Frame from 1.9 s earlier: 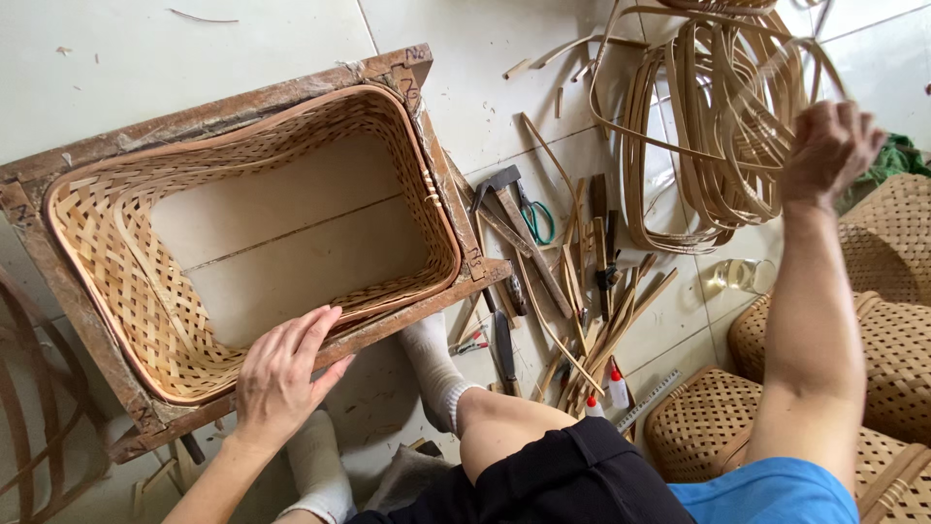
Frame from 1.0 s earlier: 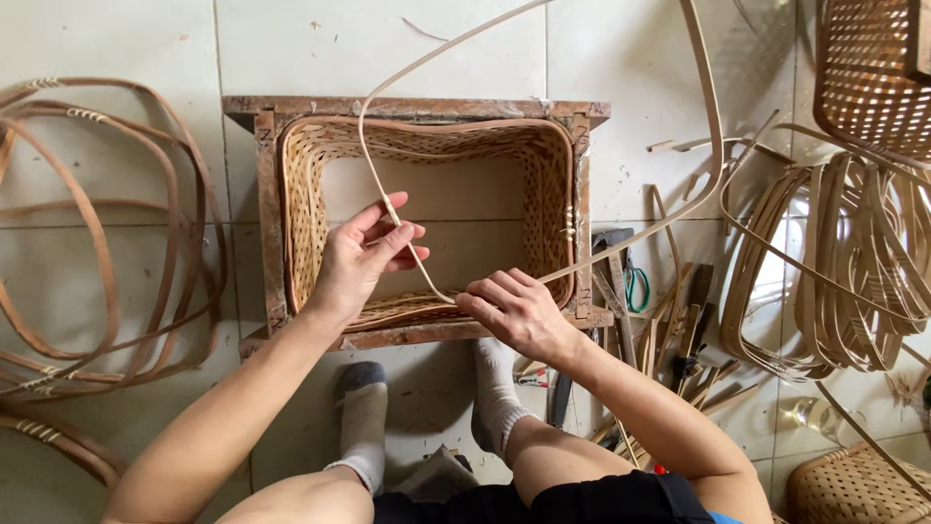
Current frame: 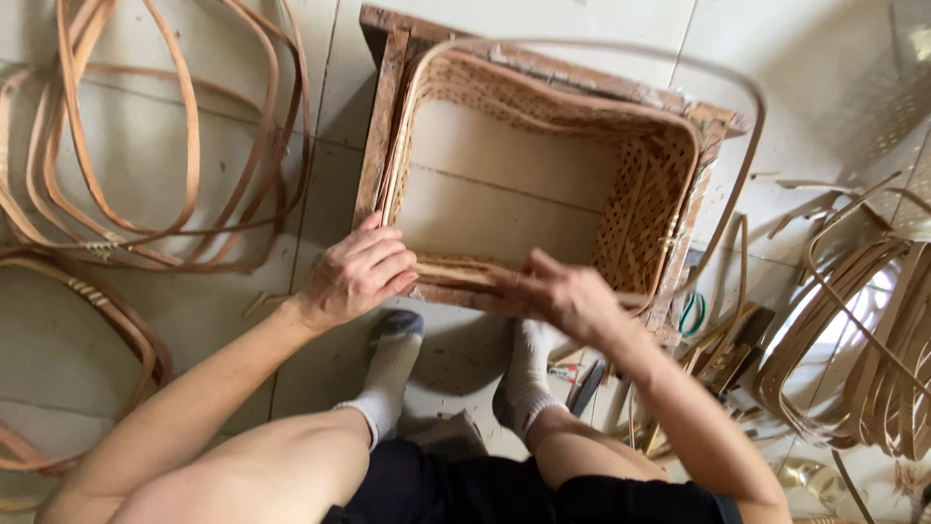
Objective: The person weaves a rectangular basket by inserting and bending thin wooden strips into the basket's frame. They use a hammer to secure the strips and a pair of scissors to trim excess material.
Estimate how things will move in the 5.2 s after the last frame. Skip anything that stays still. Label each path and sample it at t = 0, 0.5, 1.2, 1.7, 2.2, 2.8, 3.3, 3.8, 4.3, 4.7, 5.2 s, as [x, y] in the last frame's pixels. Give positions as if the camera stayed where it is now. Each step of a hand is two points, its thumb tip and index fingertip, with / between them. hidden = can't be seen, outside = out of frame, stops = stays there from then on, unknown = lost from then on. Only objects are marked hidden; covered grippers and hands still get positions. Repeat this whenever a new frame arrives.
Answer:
thin pale bamboo strip hoop: [570, 169] [552, 160] [551, 161] [548, 163] [546, 160] [521, 163] [517, 162] [524, 162] [540, 167] [905, 224] [775, 198]
left hand: [417, 274]/[410, 255] [415, 302]/[401, 261] [417, 303]/[397, 266] [415, 303]/[397, 270] [448, 305]/[437, 268] [440, 308]/[438, 270] [438, 311]/[435, 272] [438, 312]/[434, 270] [441, 313]/[441, 274] [463, 322]/[476, 287] [468, 314]/[473, 277]
right hand: [514, 301]/[489, 270] [507, 285]/[482, 270] [508, 284]/[488, 269] [504, 290]/[483, 276] [642, 186]/[621, 183] [702, 114]/[700, 132] [726, 102]/[707, 118] [735, 96]/[715, 109] [757, 103]/[749, 125] outside [847, 347]/[842, 349]

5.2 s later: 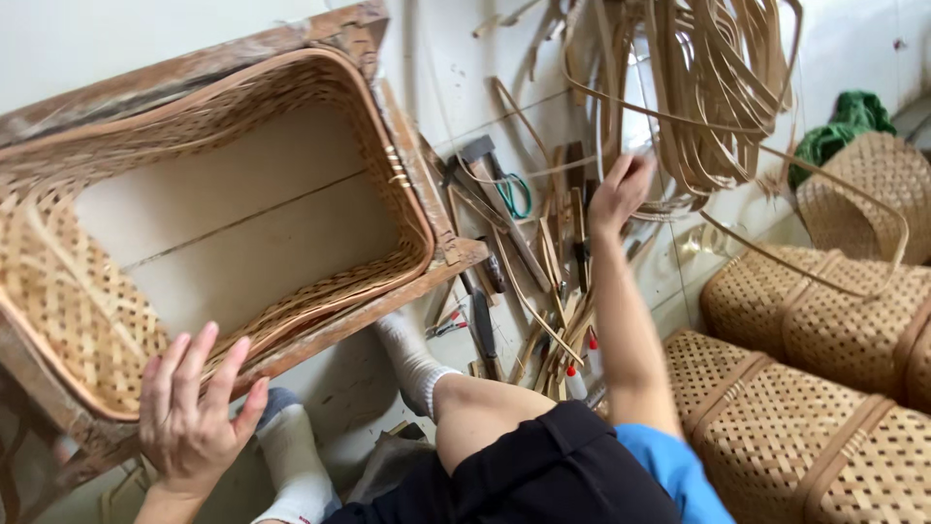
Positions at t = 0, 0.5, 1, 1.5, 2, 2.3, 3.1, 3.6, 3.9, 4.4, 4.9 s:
thin pale bamboo strip hoop: hidden [764, 101] [322, 160] [255, 183] [246, 198] [216, 193] [227, 182] [218, 205] [223, 201] [231, 198] [216, 206]
left hand: [263, 375]/[240, 339] [269, 369]/[249, 334] [174, 332]/[149, 282] [110, 374]/[62, 345] [183, 400]/[159, 380] [214, 405]/[155, 383] [215, 399]/[165, 390] [208, 398]/[158, 386] [207, 397]/[160, 385] [210, 396]/[158, 386] [218, 397]/[166, 387]
right hand: [629, 151]/[629, 154] [669, 117]/[675, 122] [390, 308]/[361, 298] [324, 337]/[256, 336] [297, 346]/[244, 347] [270, 336]/[229, 334] [308, 136]/[288, 139] [335, 11]/[351, 22] [356, 13]/[363, 29] [356, 27]/[362, 36] [387, 64]/[386, 16]

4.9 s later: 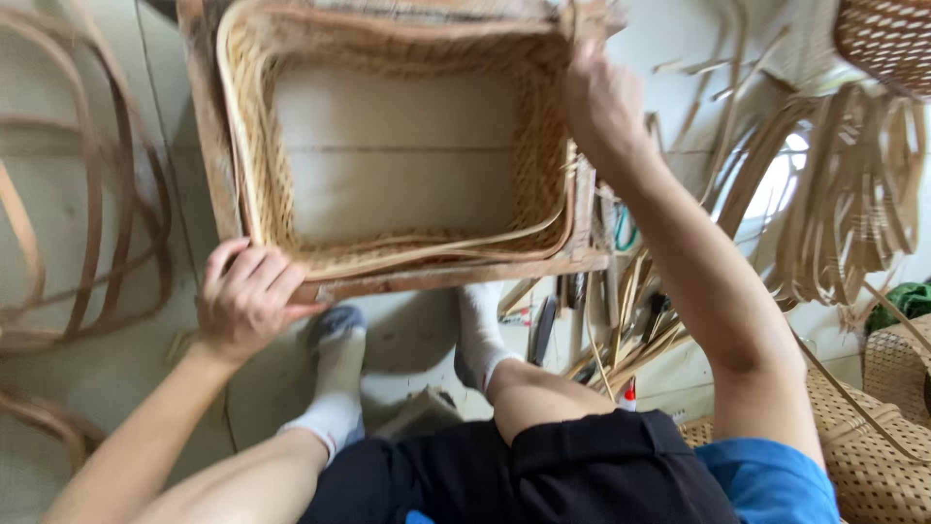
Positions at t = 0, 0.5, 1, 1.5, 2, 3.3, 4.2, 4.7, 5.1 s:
thin pale bamboo strip hoop: [400, 134] [404, 122] [403, 137] [409, 138] [405, 129] [414, 121] [420, 132] stops
left hand: [331, 299]/[297, 271] [329, 298]/[300, 270] [332, 299]/[302, 271] [327, 301]/[291, 272] [324, 299]/[294, 269] [246, 122]/[226, 113] [304, 290]/[302, 280] [309, 275]/[315, 276] [402, 269]/[404, 256]
right hand: [584, 68]/[604, 27] [543, 266]/[533, 220] [545, 266]/[536, 239] [434, 288]/[418, 250] [421, 10]/outside [414, 4]/[413, 2] [438, 261]/[425, 251] [437, 263]/[425, 253] [449, 261]/[435, 252]

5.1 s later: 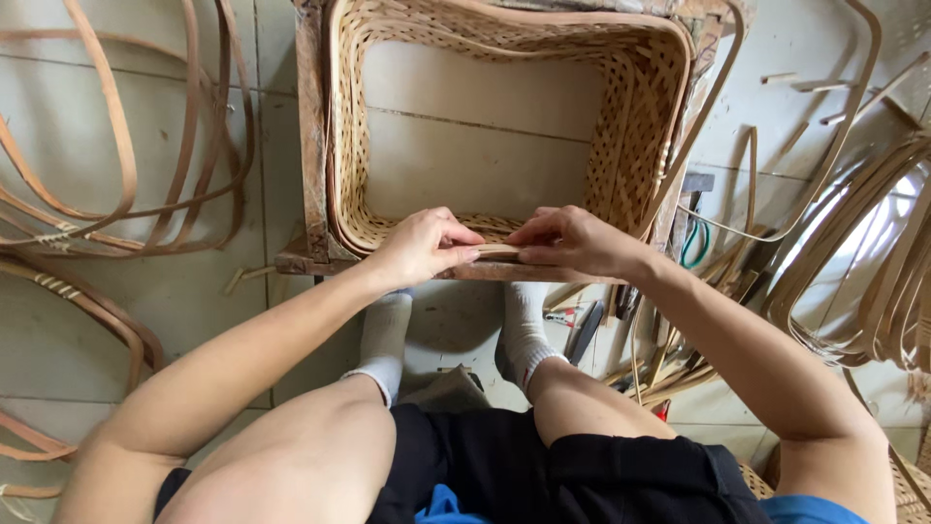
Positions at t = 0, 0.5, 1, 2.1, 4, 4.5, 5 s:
thin pale bamboo strip hoop: [521, 116] [519, 117] [513, 117] [506, 125] [492, 125] [495, 117] [484, 129]
left hand: [470, 255]/[474, 242] [474, 257]/[476, 244] [469, 256]/[472, 242] [500, 284]/[527, 235] unknown
right hand: [521, 257]/[508, 244] [521, 259]/[513, 249] [520, 258]/[508, 243] [718, 60]/[739, 54] [654, 161]/[696, 126] [684, 153]/[691, 133] [677, 145]/[680, 130]

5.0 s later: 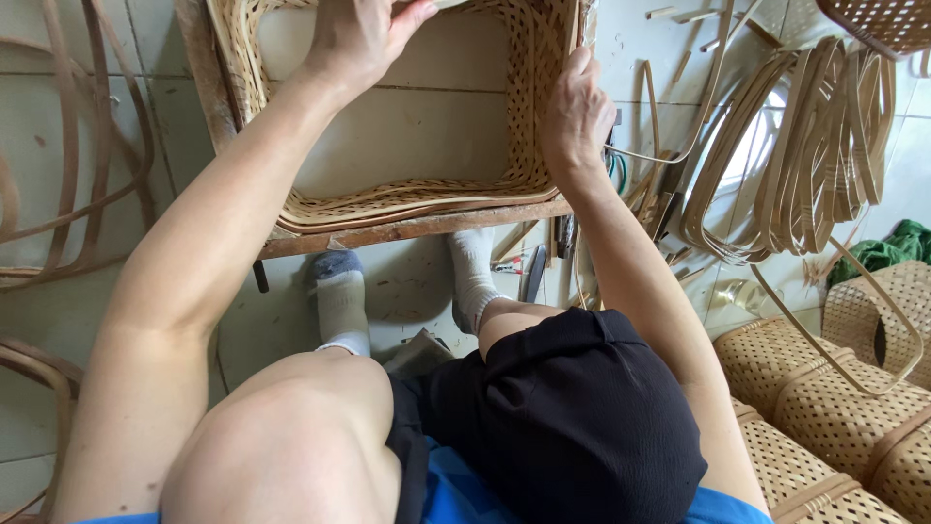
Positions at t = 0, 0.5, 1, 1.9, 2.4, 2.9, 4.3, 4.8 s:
left hand: [428, 5]/[413, 9] [424, 45]/[424, 44] [421, 41]/[419, 42] [404, 25]/[408, 12] [216, 45]/[169, 12] [231, 50]/[175, 21] [448, 35]/outside [441, 10]/outside
right hand: [583, 89]/[583, 75] [578, 83]/[583, 72] [577, 83]/[581, 75] [535, 94]/[563, 18] [371, 13]/[380, 9] [382, 43]/[391, 40] [376, 206]/[393, 194] [367, 185]/[381, 179]

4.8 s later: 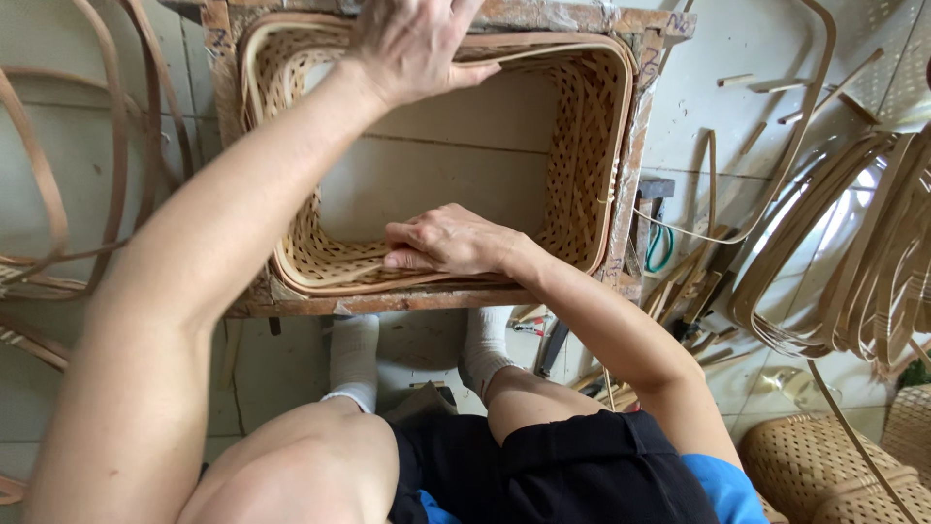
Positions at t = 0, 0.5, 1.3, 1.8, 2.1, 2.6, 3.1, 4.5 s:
thin pale bamboo strip hoop: [436, 157] [451, 162] [456, 165] [454, 164] [455, 162] [441, 168] [430, 157] [454, 150]
right hand: [387, 263]/[405, 250] [479, 253]/[482, 238] [432, 271]/[426, 250] [435, 261]/[426, 246] [436, 263]/[425, 247] [524, 283]/[509, 256] [578, 273]/[576, 268] [276, 166]/[292, 169]

